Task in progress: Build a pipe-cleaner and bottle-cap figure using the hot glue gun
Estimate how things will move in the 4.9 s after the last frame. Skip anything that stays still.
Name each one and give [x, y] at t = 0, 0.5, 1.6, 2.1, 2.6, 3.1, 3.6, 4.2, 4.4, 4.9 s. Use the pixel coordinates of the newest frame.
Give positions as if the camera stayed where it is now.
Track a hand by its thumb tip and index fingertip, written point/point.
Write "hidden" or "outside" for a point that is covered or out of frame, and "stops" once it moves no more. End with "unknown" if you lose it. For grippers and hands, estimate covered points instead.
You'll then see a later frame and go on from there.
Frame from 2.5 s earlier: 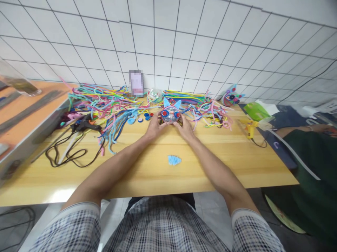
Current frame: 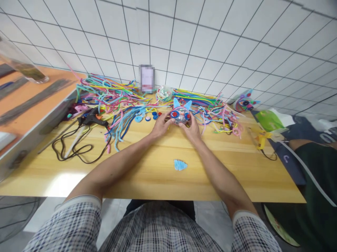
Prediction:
left hand: [174, 119]/[174, 111] [175, 122]/[174, 112] [180, 125]/[172, 109] [183, 124]/[175, 110] stops
right hand: [179, 123]/[187, 112] [179, 124]/[188, 113] [177, 125]/[187, 114] [189, 121]/[195, 111] [183, 108]/[182, 108] [187, 101]/[186, 103] [182, 107]/[183, 108] [195, 97]/[194, 96] [191, 103]/[189, 103] [181, 108]/[182, 110]

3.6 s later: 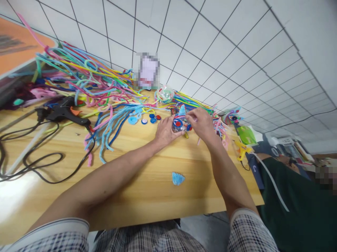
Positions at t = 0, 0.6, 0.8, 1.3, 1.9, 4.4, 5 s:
left hand: [183, 132]/[176, 115] [183, 132]/[176, 115] [184, 132]/[176, 115] [183, 133]/[176, 115] [183, 132]/[176, 115] [203, 161]/[193, 157] [178, 143]/[172, 149]
right hand: [188, 114]/[187, 116] [202, 107]/[201, 105] [196, 112]/[193, 111] [184, 115]/[185, 117] [191, 115]/[189, 116] unknown

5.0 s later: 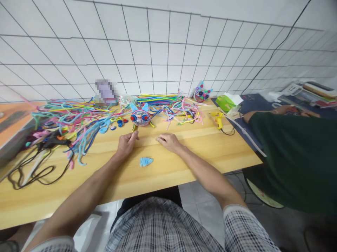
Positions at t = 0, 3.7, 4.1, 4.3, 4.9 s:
light blue pipe-cleaner triangle: [146, 162] [146, 162] [147, 159] [136, 152] [122, 145]
left hand: [137, 132]/[139, 140] [152, 148]/[148, 153] [148, 166]/[149, 157] [142, 159]/[137, 155] [123, 144]/[127, 146]

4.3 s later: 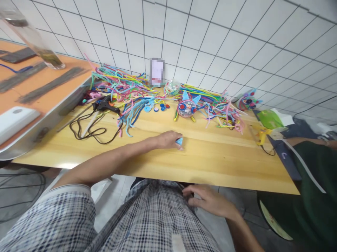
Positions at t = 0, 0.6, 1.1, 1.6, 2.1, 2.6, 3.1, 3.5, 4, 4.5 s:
light blue pipe-cleaner triangle: [180, 141] [172, 132] [174, 136] [175, 137] [177, 136] [175, 135] [173, 133] [173, 134] [156, 98] [158, 89]
left hand: [181, 149]/[177, 144] [175, 130]/[171, 132] [173, 132]/[174, 136] [172, 131]/[175, 136] [174, 133]/[175, 133] [176, 134]/[172, 138] [178, 138]/[175, 140] [178, 136]/[175, 140] [164, 94]/[158, 102] [165, 101]/[164, 105]
right hand: [187, 201]/[182, 195] [174, 129]/[175, 132] [175, 132]/[175, 133] [176, 132]/[177, 134] [176, 132]/[178, 136] [176, 131]/[178, 136] [176, 130]/[177, 135] [175, 130]/[176, 133] [172, 134]/[172, 133] [172, 135]/[171, 136]

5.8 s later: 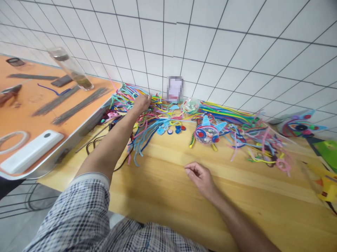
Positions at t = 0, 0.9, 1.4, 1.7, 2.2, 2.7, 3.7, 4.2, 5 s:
left hand: [150, 97]/[151, 100] [160, 106]/[160, 101] [162, 101]/[160, 101] [161, 105]/[158, 101] [157, 104]/[158, 102] [151, 105]/[154, 97] [150, 101]/[152, 96] [144, 100]/[146, 95] [156, 104]/[161, 101]
right hand: [185, 170]/[184, 171] [186, 169]/[185, 170] [186, 169]/[186, 171] [186, 168]/[187, 170] [186, 168]/[187, 170] [172, 146]/[172, 147] [164, 113]/[164, 114] [157, 104]/[156, 99] [164, 102]/[162, 104]

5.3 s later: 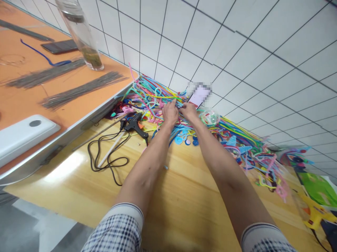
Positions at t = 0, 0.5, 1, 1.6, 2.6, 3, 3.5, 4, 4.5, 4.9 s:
red pipe cleaner: hidden hidden hidden hidden hidden [201, 130] [235, 214] [241, 214] [208, 207] [199, 199]
left hand: [174, 107]/[178, 100] [174, 106]/[174, 98] [173, 102]/[173, 106] [172, 103]/[174, 105] [171, 107]/[173, 100] [170, 107]/[173, 101] [173, 85]/[177, 85] [278, 248]/[264, 239] [232, 219]/[224, 222] [217, 212]/[212, 211]
right hand: [181, 109]/[179, 108] [179, 103]/[177, 107] [181, 105]/[178, 104] [180, 107]/[178, 105] [186, 111]/[184, 113] [230, 145]/[226, 152] [304, 248]/outside [295, 241]/[287, 242] [255, 235]/[244, 231] [238, 227]/[229, 220]

